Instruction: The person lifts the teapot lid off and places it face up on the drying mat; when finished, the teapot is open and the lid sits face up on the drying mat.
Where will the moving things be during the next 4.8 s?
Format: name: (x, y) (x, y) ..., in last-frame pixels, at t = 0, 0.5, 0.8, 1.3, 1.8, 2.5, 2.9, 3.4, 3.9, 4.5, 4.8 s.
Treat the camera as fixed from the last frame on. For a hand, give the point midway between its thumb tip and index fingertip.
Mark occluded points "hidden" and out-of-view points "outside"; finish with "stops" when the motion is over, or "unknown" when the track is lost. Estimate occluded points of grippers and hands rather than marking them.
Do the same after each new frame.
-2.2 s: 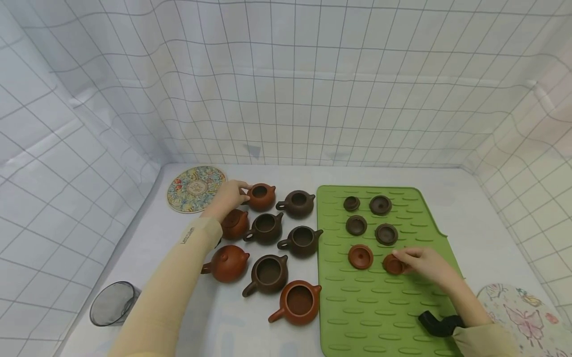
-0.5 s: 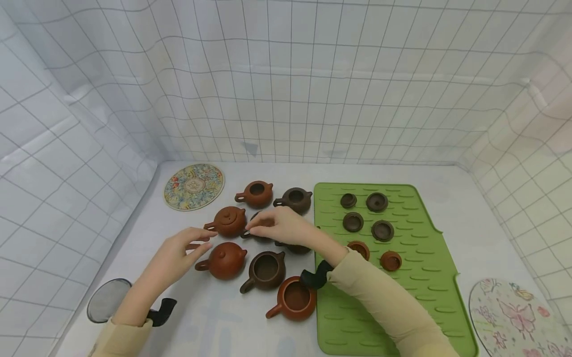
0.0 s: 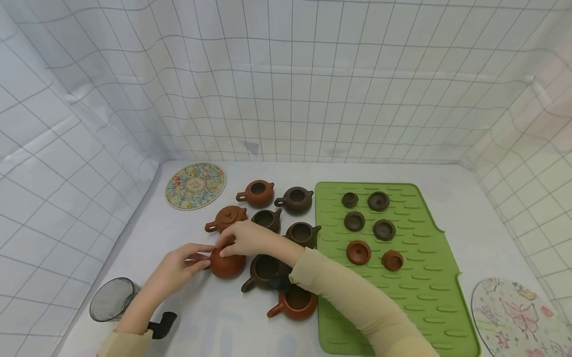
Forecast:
round red clay teapot lid: (225, 254) (225, 254) (225, 253) (226, 246) (292, 225) (402, 196) (406, 203) stops
left hand: (204, 256) (204, 257) (204, 257) (204, 257) (206, 257) (206, 257) (206, 257) (205, 257) (205, 257) (202, 228) (205, 213)
right hand: (210, 250) (212, 254) (212, 252) (221, 237) (284, 213) (400, 190) (402, 196) (401, 196) (399, 197) (387, 186) (331, 189)

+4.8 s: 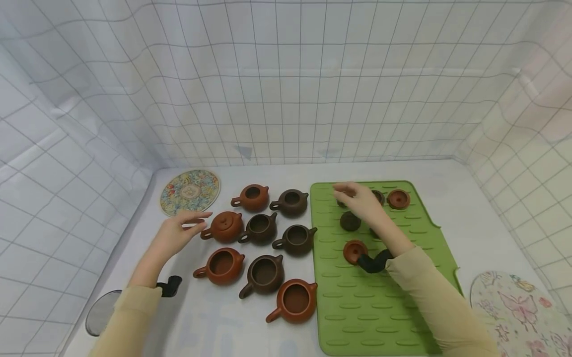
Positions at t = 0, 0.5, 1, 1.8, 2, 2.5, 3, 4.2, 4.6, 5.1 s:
red clay teapot lid with loop knob: (225, 221) (225, 221) (225, 221) (223, 222) (222, 222) (221, 218) (263, 219) (409, 222) (409, 226) (409, 228)
right hand: (326, 190) (243, 200) (213, 216) (213, 223) (213, 222) (213, 215) (255, 214) (401, 213) (403, 217) (401, 218)

